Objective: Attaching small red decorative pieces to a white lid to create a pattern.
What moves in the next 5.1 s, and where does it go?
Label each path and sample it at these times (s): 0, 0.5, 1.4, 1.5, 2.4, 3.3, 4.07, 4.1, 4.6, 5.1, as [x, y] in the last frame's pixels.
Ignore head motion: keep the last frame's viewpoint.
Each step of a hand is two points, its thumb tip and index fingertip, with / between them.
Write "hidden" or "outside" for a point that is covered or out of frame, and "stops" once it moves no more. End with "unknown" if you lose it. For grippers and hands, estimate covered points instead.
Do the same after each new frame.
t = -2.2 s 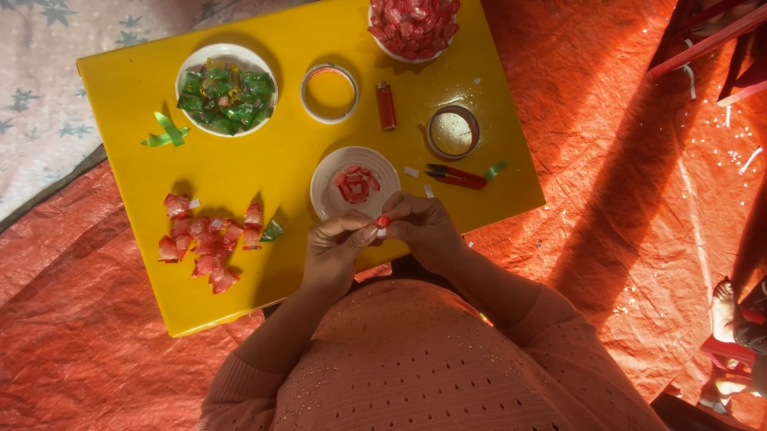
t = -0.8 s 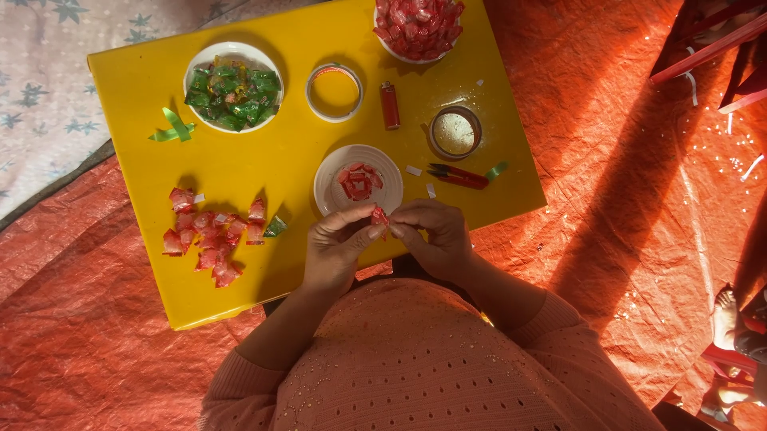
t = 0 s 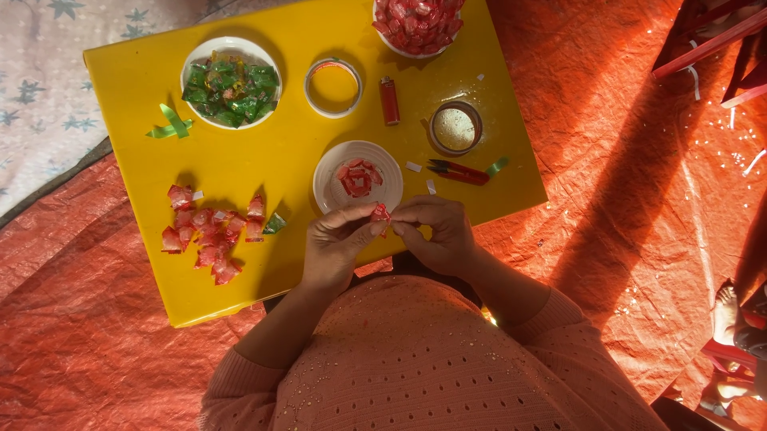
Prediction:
small red wrapped candy: [380, 214] [380, 212] [381, 213] [381, 213] [331, 211] [376, 215] [387, 195] [387, 195] [389, 189] [380, 180]
left hand: [381, 226]/[375, 208] [382, 224]/[379, 206] [388, 229]/[381, 201] [388, 229]/[381, 202] [344, 226]/[328, 207] [364, 223]/[370, 216] [359, 206]/[336, 158] [361, 206]/[338, 158] [364, 213]/[330, 176] [361, 217]/[363, 149]
right hand: [394, 224]/[386, 216] [395, 221]/[388, 214] [396, 217]/[392, 211] [395, 219]/[390, 214] [449, 172]/[457, 173] [370, 228]/[372, 205] [386, 200]/[387, 185] [385, 200]/[386, 185] [389, 192]/[389, 177] [383, 184]/[378, 171]

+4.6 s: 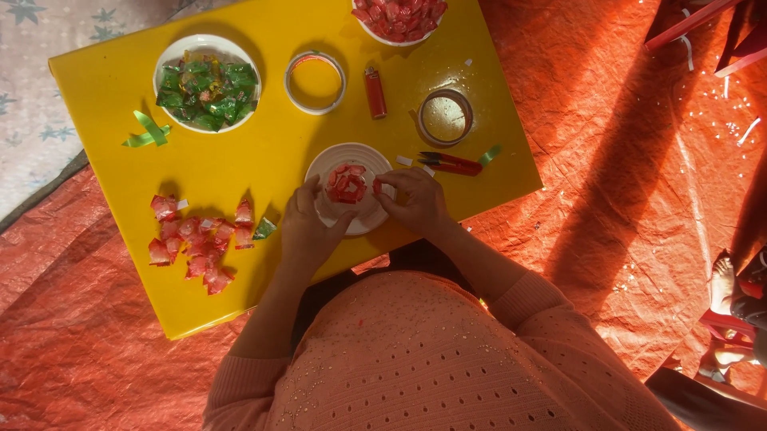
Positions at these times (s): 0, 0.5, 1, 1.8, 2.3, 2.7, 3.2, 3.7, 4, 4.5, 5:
small red wrapped candy: [378, 188] [368, 180] [366, 176] [362, 176] hidden hidden hidden hidden hidden hidden hidden
left hand: [354, 213]/[315, 177] [351, 218]/[348, 148] [364, 216]/[360, 155] [367, 209]/[359, 165] [365, 228]/[344, 151] [358, 223]/[350, 158] [359, 221]/[350, 162] [360, 220]/[356, 156] [364, 223]/[353, 162] [368, 218]/[344, 155] [365, 212]/[299, 155]
right hand: [378, 191]/[376, 175] [372, 183]/[365, 170] [374, 182]/[365, 169] [372, 184]/[366, 175] [369, 200]/[368, 145] [358, 237]/[357, 159] [353, 242]/[355, 160] [359, 229]/[358, 148] [359, 234]/[360, 160] [374, 231]/[381, 145] [378, 225]/[384, 147]

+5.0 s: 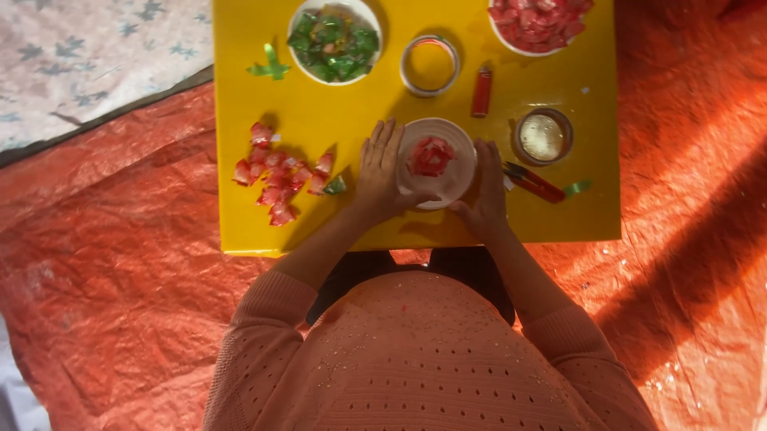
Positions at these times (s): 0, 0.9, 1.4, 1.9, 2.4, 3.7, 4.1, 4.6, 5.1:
small red wrapped candy: [325, 164] [327, 156] [329, 151] [360, 154] [379, 167] [452, 189] [445, 204] [445, 218] [442, 228]
left hand: [440, 200]/[400, 125] [327, 166]/[329, 148] [341, 155]/[332, 137] [362, 161]/[356, 140] [382, 174]/[367, 159] [443, 228]/[438, 195] [437, 215]/[434, 198] [441, 225]/[436, 218] [436, 228]/[437, 221]
right hand: [451, 214]/[481, 144] [453, 202]/[475, 149] [456, 199]/[475, 149] [456, 196]/[474, 152] [456, 190]/[471, 153] [446, 202]/[453, 181] [445, 212]/[440, 205] [443, 225]/[438, 219] [442, 237]/[440, 222]

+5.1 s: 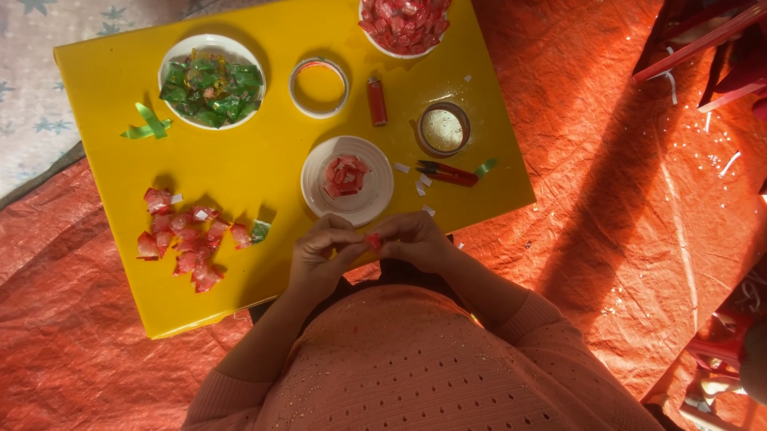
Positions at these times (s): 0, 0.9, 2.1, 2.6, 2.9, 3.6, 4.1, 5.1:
small red wrapped candy: [373, 242] [380, 227] [365, 174] [365, 175] [371, 178] hidden hidden hidden
left hand: [366, 244]/[364, 238] [356, 234]/[354, 224] [359, 155]/[370, 158] [362, 152]/[367, 166] [363, 157]/[369, 166] [354, 214]/[329, 143] [365, 209]/[347, 155] [235, 225]/[222, 219]
right hand: [375, 251]/[368, 237] [377, 241]/[375, 221] [371, 181]/[372, 174] [370, 182]/[373, 179] [372, 185]/[374, 180] [371, 221]/[380, 165] [358, 238]/[369, 159] [382, 226]/[400, 151]

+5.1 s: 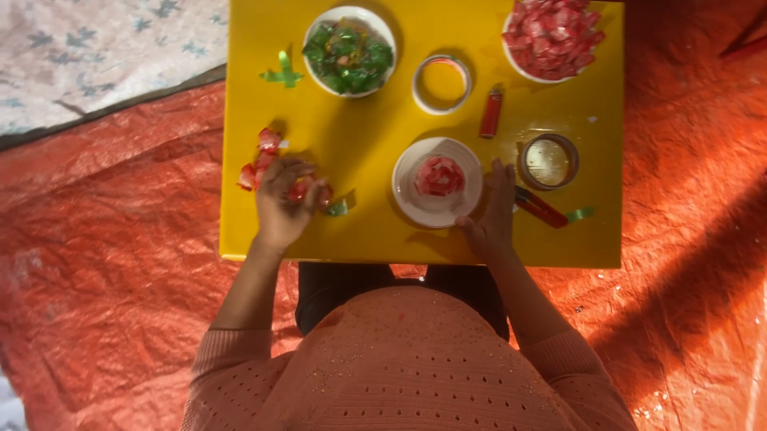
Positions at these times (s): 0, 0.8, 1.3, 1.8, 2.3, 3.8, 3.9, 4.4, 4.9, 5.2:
small red wrapped candy: [321, 194] [331, 181] [338, 172] [367, 194] [411, 214] [432, 232] stops
left hand: [325, 180]/[316, 171] [322, 208]/[336, 191] [334, 185]/[332, 163] [361, 201]/[359, 190] [410, 225]/[407, 226] [428, 239]/[435, 226] [428, 240]/[431, 226] [433, 248]/[426, 229] [425, 234]/[424, 219] [424, 230]/[427, 223]
right hand: [455, 231]/[497, 164] [467, 224]/[496, 168] [469, 219]/[496, 167] [467, 210]/[494, 169] [423, 227]/[418, 222] [436, 233]/[433, 236] [438, 233]/[434, 236] [440, 230]/[436, 237] [438, 230]/[435, 224] [436, 229]/[433, 224]

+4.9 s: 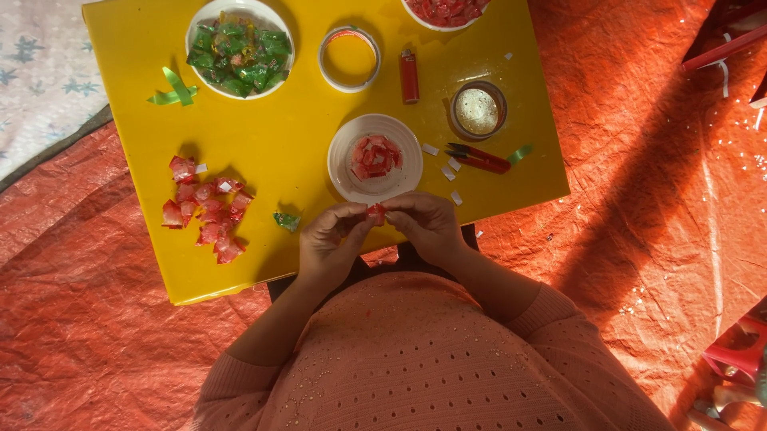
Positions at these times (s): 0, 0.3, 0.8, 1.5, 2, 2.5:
left hand: [375, 221]/[369, 207] [371, 217]/[373, 210] [385, 225]/[381, 213] [374, 221]/[372, 209] [380, 223]/[380, 216] [382, 227]/[378, 224]
right hand: [387, 213]/[382, 208] [383, 214]/[379, 209] [388, 211]/[383, 208] [386, 225]/[383, 217] [384, 235]/[380, 215] [385, 236]/[385, 221]

